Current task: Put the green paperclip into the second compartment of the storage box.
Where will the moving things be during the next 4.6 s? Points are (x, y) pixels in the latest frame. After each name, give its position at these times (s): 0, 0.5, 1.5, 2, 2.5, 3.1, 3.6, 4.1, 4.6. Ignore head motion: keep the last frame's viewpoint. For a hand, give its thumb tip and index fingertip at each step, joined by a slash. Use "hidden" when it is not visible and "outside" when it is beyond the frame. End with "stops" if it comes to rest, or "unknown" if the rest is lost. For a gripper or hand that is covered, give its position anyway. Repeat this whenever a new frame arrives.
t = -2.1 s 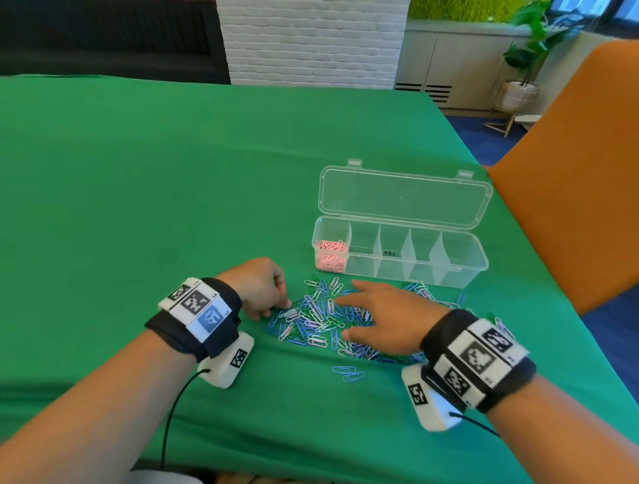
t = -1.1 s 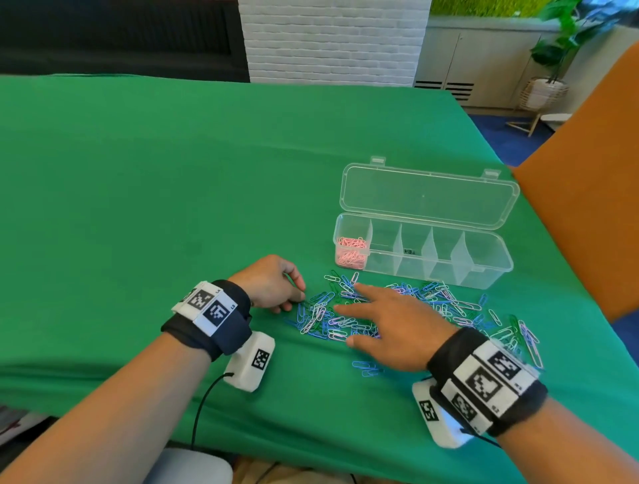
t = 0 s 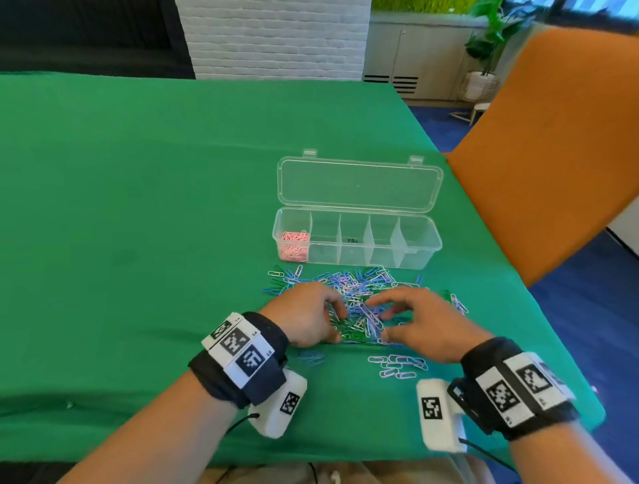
bunch of green paperclips: hidden hidden (341, 293) (333, 293) (316, 278) (346, 287) (347, 293) (283, 279) (284, 283)
left hand: (345, 340)/(347, 319) (334, 311)/(335, 314) (340, 302)/(339, 296) (335, 280)/(333, 297) (318, 268)/(321, 278) (345, 254)/(356, 280) (345, 280)/(350, 287) (290, 256)/(275, 268) (293, 260)/(292, 259)
right hand: (378, 338)/(363, 309) (380, 313)/(378, 314) (354, 300)/(357, 306) (357, 312)/(361, 321) (356, 292)/(361, 303) (355, 287)/(370, 299) (364, 264)/(367, 287) (345, 292)/(352, 301) (359, 320)/(369, 325)

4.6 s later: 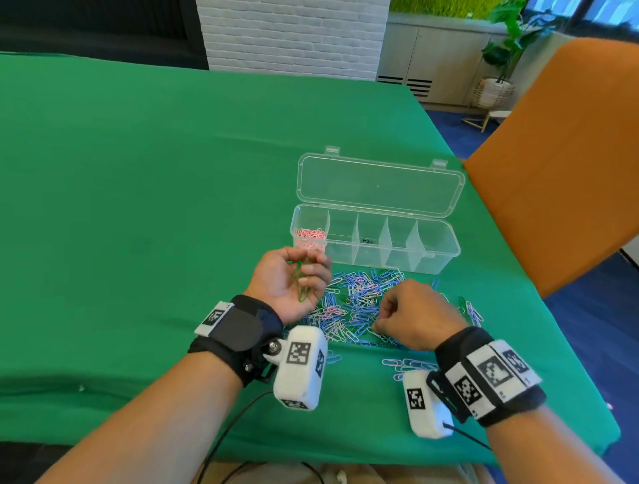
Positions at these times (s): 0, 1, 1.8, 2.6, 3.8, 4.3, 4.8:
bunch of green paperclips: (301, 279) (319, 302) hidden (340, 301) (349, 295) hidden hidden
left hand: (310, 257)/(310, 255) (324, 263)/(320, 273) (348, 273)/(344, 288) (352, 280)/(348, 291) (361, 274)/(360, 283) (386, 254)/(386, 264) (394, 282)/(396, 283)
right hand: (372, 321)/(383, 326) (377, 294)/(383, 304) (391, 299)/(392, 303) (403, 295)/(396, 293) (398, 279)/(400, 285) (406, 309)/(410, 309) (436, 281)/(434, 282)

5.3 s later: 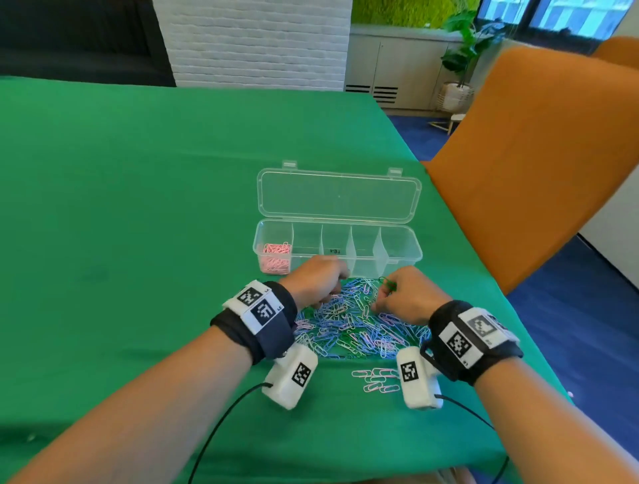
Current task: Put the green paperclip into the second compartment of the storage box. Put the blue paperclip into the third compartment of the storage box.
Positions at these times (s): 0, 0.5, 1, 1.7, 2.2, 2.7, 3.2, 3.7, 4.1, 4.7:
bunch of green paperclips: hidden (330, 294) (328, 285) (302, 234) (306, 250) stops
left hand: (344, 270)/(343, 280) (338, 285)/(340, 287) (335, 272)/(336, 275) (302, 193)/(306, 205) (309, 174)/(335, 194) (339, 204)/(339, 192) (260, 277)/(259, 281) (268, 327)/(267, 323) (270, 336)/(264, 327) (264, 299)/(263, 298)
right hand: (371, 303)/(381, 308) (349, 278)/(364, 284) (345, 254)/(345, 270) (389, 225)/(388, 240) (386, 227)/(388, 242) (367, 246)/(370, 257) (320, 270)/(325, 276) (281, 305)/(282, 311) (293, 317)/(298, 319) (273, 304)/(284, 307)

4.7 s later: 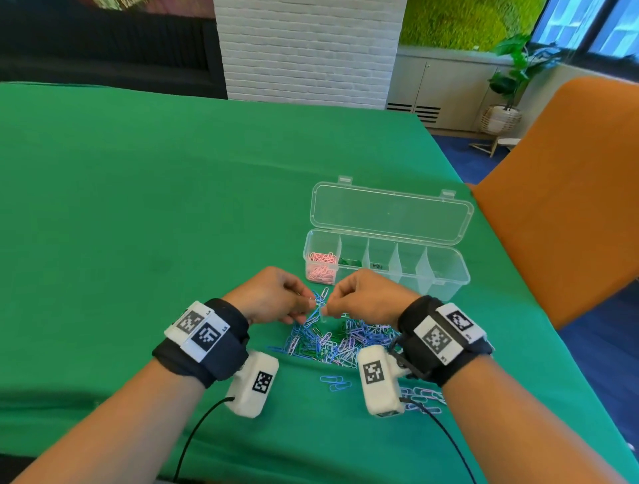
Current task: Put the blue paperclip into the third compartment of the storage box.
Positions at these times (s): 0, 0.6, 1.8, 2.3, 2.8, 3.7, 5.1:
left hand: (312, 305)/(310, 304) (328, 320)/(325, 317) (323, 320)/(321, 324) (322, 300)/(311, 308) (305, 287)/(305, 283) (292, 282)/(286, 275) (288, 301)/(278, 305)
right hand: (321, 311)/(331, 315) (331, 339)/(342, 333) (344, 327)/(355, 325) (331, 335)/(338, 331) (331, 342)/(346, 338) (338, 320)/(341, 320) (325, 310)/(330, 312)

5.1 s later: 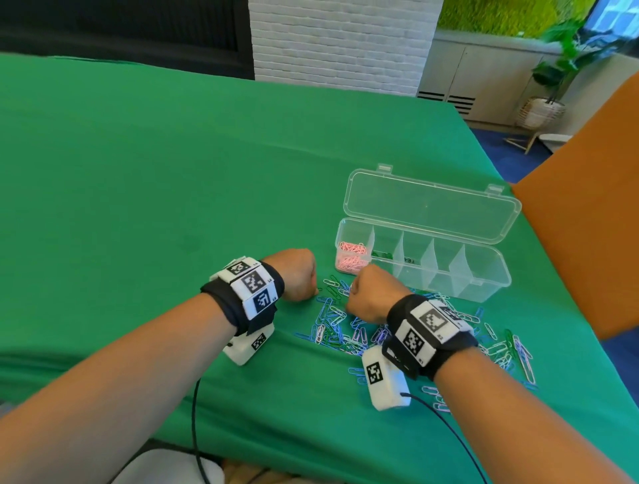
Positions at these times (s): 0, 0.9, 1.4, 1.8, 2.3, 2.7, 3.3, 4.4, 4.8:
bunch of green paperclips: hidden (298, 287) (318, 279) (333, 272) (353, 263) (337, 274) (312, 291) hidden hidden
left hand: (316, 289)/(306, 292) (313, 277)/(310, 270) (341, 270)/(349, 271) (327, 279)/(328, 282) (346, 262)/(345, 263) (336, 270)/(341, 272) (335, 264)/(318, 275) (333, 312)/(328, 317) (335, 295)/(329, 302)
right hand: (354, 301)/(360, 304) (365, 304)/(362, 308) (366, 306)/(364, 311) (366, 311)/(360, 308) (351, 281)/(357, 269) (320, 278)/(325, 274) (344, 350)/(338, 347) (360, 339)/(359, 342) (364, 344)/(360, 342)

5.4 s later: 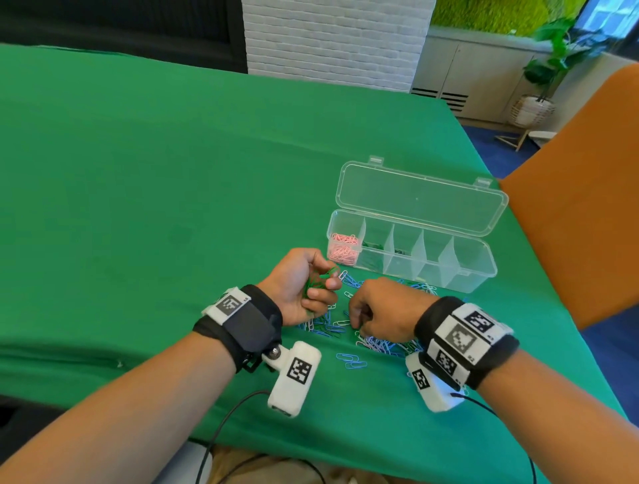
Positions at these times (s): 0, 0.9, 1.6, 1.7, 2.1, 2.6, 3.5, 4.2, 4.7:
bunch of green paperclips: (313, 285) hidden hidden hidden hidden (292, 277) (293, 284) hidden hidden
left hand: (329, 272)/(331, 274) (326, 261)/(305, 273) (317, 268)/(294, 270) (316, 276)/(292, 277) (329, 317)/(330, 313) (303, 269)/(297, 272) (311, 269)/(316, 274) (365, 255)/(353, 262) (379, 189)/(391, 204)
right hand: (363, 326)/(352, 330) (334, 316)/(337, 319) (356, 320)/(352, 329) (356, 317)/(356, 324) (333, 342)/(341, 339) (326, 323)/(313, 323) (324, 334)/(327, 336) (400, 230)/(410, 244) (450, 234)/(454, 257)

